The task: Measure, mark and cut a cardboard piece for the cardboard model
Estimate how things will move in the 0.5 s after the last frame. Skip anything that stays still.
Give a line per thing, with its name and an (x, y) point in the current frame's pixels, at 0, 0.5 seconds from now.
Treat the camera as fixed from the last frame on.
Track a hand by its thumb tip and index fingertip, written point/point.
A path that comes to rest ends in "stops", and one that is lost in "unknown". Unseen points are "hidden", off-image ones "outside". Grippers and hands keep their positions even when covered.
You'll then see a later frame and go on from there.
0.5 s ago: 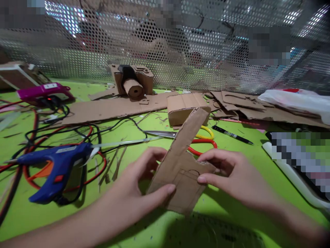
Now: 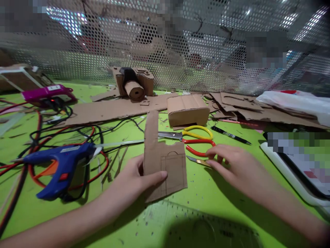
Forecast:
right hand: (207, 160)/(204, 162) (226, 168)/(216, 170)

